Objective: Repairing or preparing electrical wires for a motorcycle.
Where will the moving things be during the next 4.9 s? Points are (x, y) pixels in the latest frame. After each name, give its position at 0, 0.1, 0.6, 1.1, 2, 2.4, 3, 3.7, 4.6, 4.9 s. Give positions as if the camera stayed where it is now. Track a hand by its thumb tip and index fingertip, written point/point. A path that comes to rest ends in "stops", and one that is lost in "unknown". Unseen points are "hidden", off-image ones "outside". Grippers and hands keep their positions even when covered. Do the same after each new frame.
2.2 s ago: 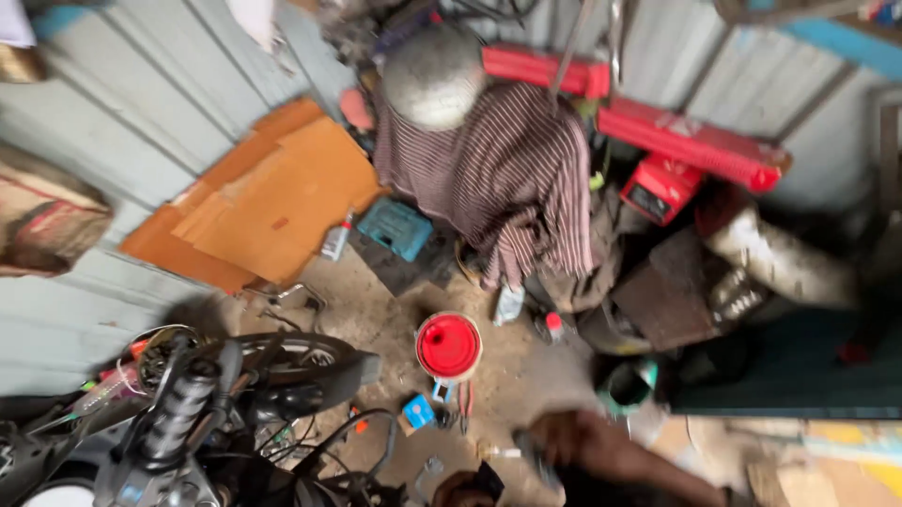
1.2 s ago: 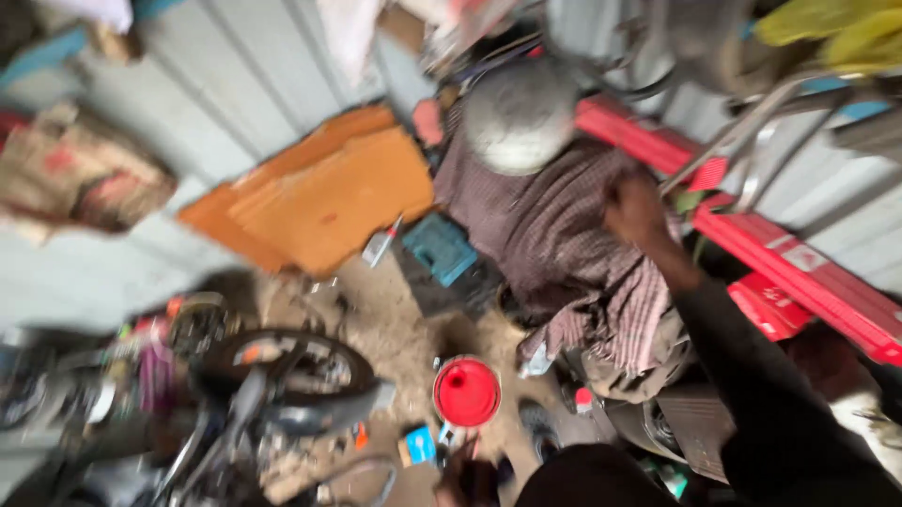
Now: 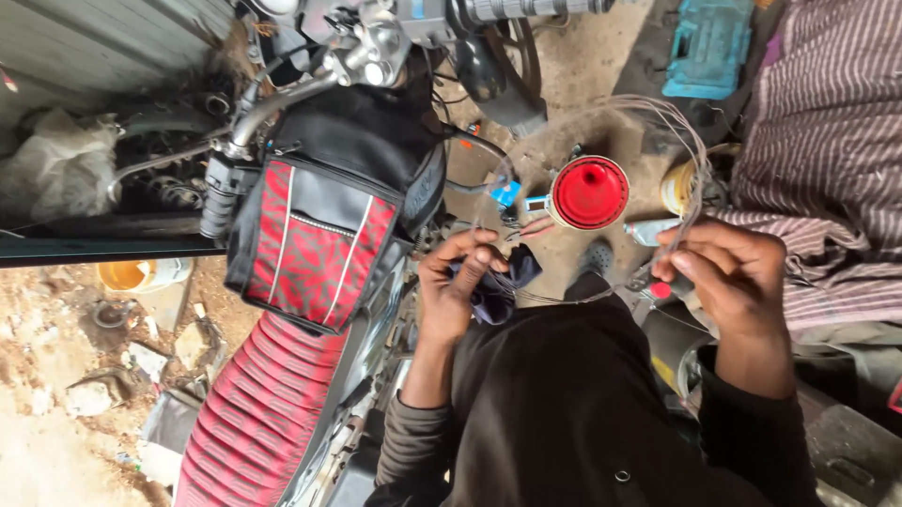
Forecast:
coil of thin wire: (589, 201) (586, 202) (605, 216) (631, 206) (546, 263) (513, 255) (549, 242) (576, 268) (580, 236) (561, 230)
dark blue cloth rag: (500, 284) (502, 291) (517, 302) (527, 310) (539, 307) (532, 304) (564, 317) (560, 308) (583, 305) (613, 291)
left hand: (490, 255)/(498, 242) (488, 255)/(496, 242) (501, 263)/(507, 251) (497, 263)/(524, 248) (518, 267)/(527, 261) (517, 271)/(512, 268) (591, 302)/(588, 284) (598, 293)/(591, 283) (618, 286)/(607, 270) (635, 280)/(612, 260)
right hand: (682, 261)/(672, 241) (675, 263)/(669, 243) (694, 283)/(685, 268) (724, 264)/(715, 261) (587, 320)/(597, 307) (591, 318)/(596, 311) (611, 301)/(610, 295) (605, 312)/(611, 305) (633, 261)/(637, 251) (631, 242)/(628, 228)

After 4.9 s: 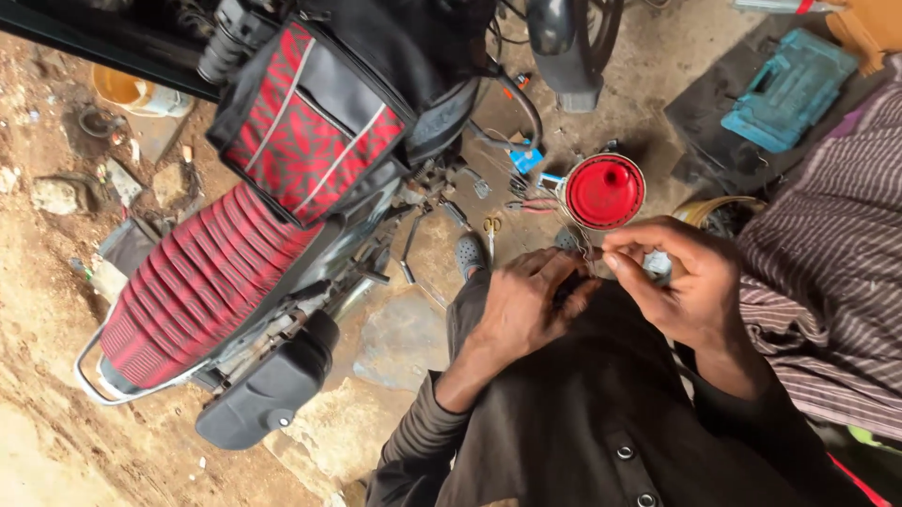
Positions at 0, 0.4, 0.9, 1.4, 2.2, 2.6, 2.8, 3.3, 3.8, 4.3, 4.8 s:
coil of thin wire: (552, 211) (517, 189) (530, 186) (639, 139) (468, 133) (457, 100) (470, 78) (412, 70) (411, 74) (407, 70) (376, 76)
dark blue cloth rag: (567, 289) (479, 233) (387, 175) (308, 125) (277, 117) stops
left hand: (597, 290)/(585, 262) (602, 280)/(596, 259) (588, 293)/(601, 268) (332, 123)/(292, 107) (360, 194)/(380, 173) (385, 219)/(382, 181) (410, 240)/(406, 194) (396, 221)/(379, 188) (388, 210)/(370, 190) (396, 212)/(376, 201) (384, 208)/(361, 198)
right hand: (612, 252)/(616, 238) (619, 248)/(620, 230) (637, 267)/(633, 223) (686, 195)/(673, 190) (551, 191)/(538, 190) (535, 187)/(524, 181) (545, 177)/(530, 176) (493, 184)/(490, 142) (462, 215)/(463, 210) (464, 212)/(463, 211) (476, 232)/(475, 234)

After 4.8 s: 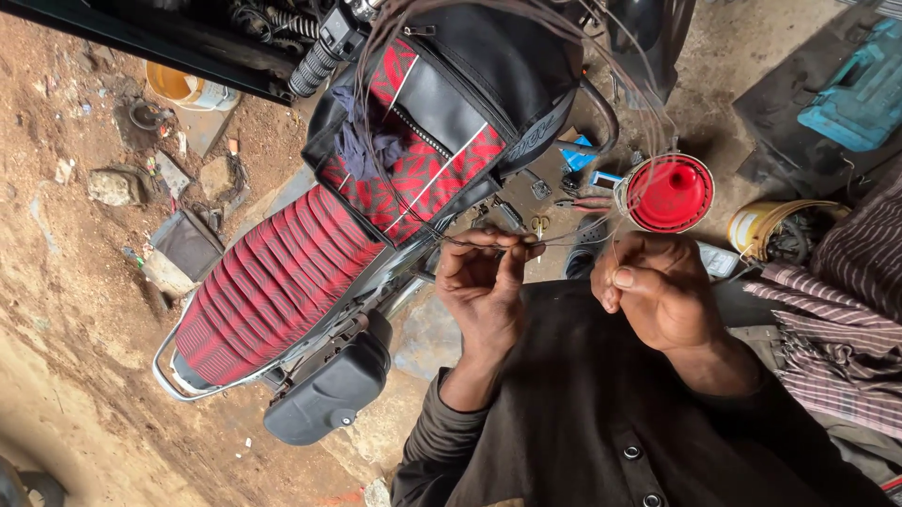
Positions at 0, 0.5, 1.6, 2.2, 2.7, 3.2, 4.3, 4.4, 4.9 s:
coil of thin wire: (514, 113) (527, 121) (515, 161) (532, 303) (548, 316) (539, 327) (487, 289) (488, 286) (519, 292)
left hand: (517, 250)/(495, 240) (540, 254)/(521, 245) (555, 278)/(526, 277) (578, 274)/(589, 222) (574, 253)/(570, 243) (582, 268)/(589, 258) (585, 244)/(594, 253) (591, 244)/(599, 252) (612, 313)/(619, 319)
right hand: (619, 276)/(618, 278) (615, 256)/(632, 230) (613, 247)/(627, 238) (595, 273)/(598, 267) (600, 247)/(611, 241) (624, 292)/(616, 275) (639, 280)/(622, 246) (635, 282)/(616, 245) (671, 248)/(662, 246)

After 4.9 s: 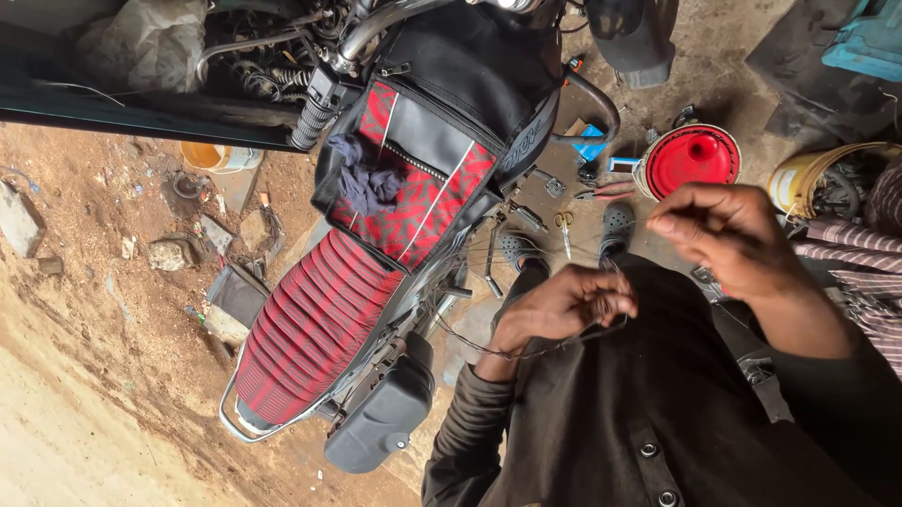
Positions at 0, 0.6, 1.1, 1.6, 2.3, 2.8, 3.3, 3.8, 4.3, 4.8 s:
coil of thin wire: (524, 296) (598, 298) (533, 179) (552, 187) (583, 198) (572, 202) (563, 219) (492, 240) (478, 256) (559, 218)
left hand: (620, 302)/(628, 306) (559, 302)/(569, 286) (569, 271)/(541, 235) (589, 273)/(580, 245) (644, 272)/(642, 261) (655, 269)/(645, 269) (564, 287)/(554, 279) (499, 308)/(489, 279) (468, 306)/(469, 300) (547, 319)/(557, 298)
right hand: (663, 227)/(655, 227) (629, 279)/(613, 264) (622, 248)/(617, 237) (637, 250)/(638, 241) (663, 260)/(659, 247) (686, 264)/(685, 249) (633, 182)/(626, 206) (556, 215)/(563, 238) (540, 262)/(523, 276) (636, 161)/(631, 191)

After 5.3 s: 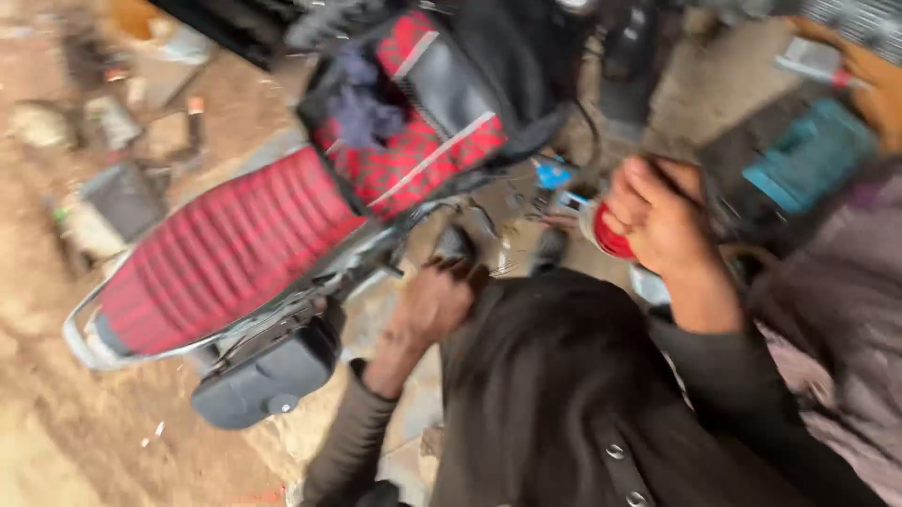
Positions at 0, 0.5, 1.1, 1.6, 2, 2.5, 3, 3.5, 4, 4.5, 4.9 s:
coil of thin wire: (605, 271) (605, 323) (590, 303) (607, 236) (620, 255) (595, 265) (580, 241) (595, 246) (604, 252) (602, 236) (591, 252)
left hand: (478, 297)/(475, 294) (552, 330)/(519, 324) (517, 243)/(503, 282) (602, 278)/(607, 256) (595, 287)/(614, 263) (587, 275)/(602, 260) (548, 251)/(534, 223) (472, 246)/(480, 254) (511, 260)/(503, 261) (601, 278)/(592, 259) (580, 280)/(590, 254)
right hand: (649, 168)/(660, 199) (830, 254)/(767, 249) (723, 289)/(704, 257) (661, 252)/(666, 244) (629, 272)/(640, 268) (618, 275)/(620, 256) (609, 258)/(612, 246) (680, 259)/(690, 244) (703, 218)/(718, 212) (711, 193)/(722, 189) (663, 241)/(653, 237)

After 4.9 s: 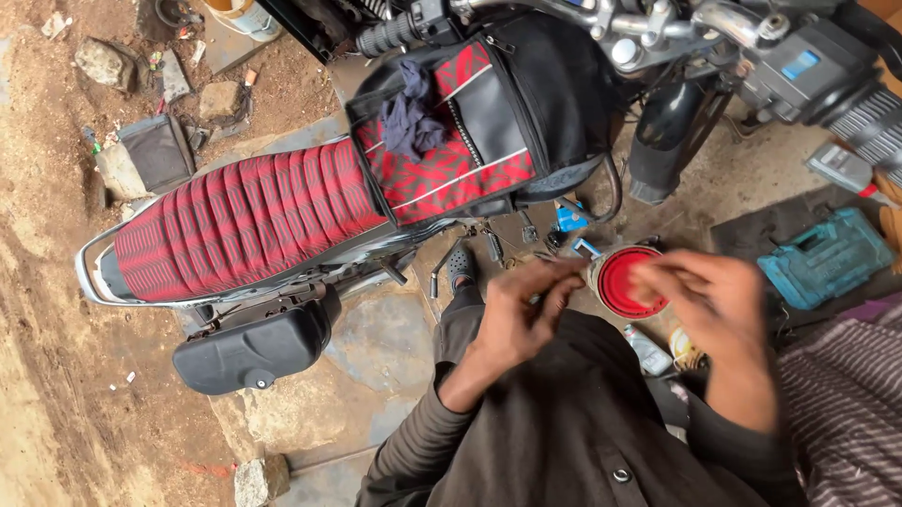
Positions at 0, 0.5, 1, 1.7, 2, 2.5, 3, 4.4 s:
coil of thin wire: (585, 261) (580, 253) (573, 259) (587, 247) (500, 278) hidden hidden (591, 180)
left hand: (569, 284)/(583, 260) (513, 257)/(522, 245) (546, 281)/(557, 225) (573, 323)/(554, 284) (515, 286)/(493, 288) (470, 255)/(451, 260) (395, 276)/(389, 284) (510, 253)/(535, 259)
right hand: (657, 262)/(648, 256) (783, 277)/(732, 299) (605, 277)/(597, 280) (547, 239)/(533, 226) (497, 257)/(471, 254) (477, 140)/(467, 153) (432, 168)/(424, 180) (559, 218)/(552, 213)

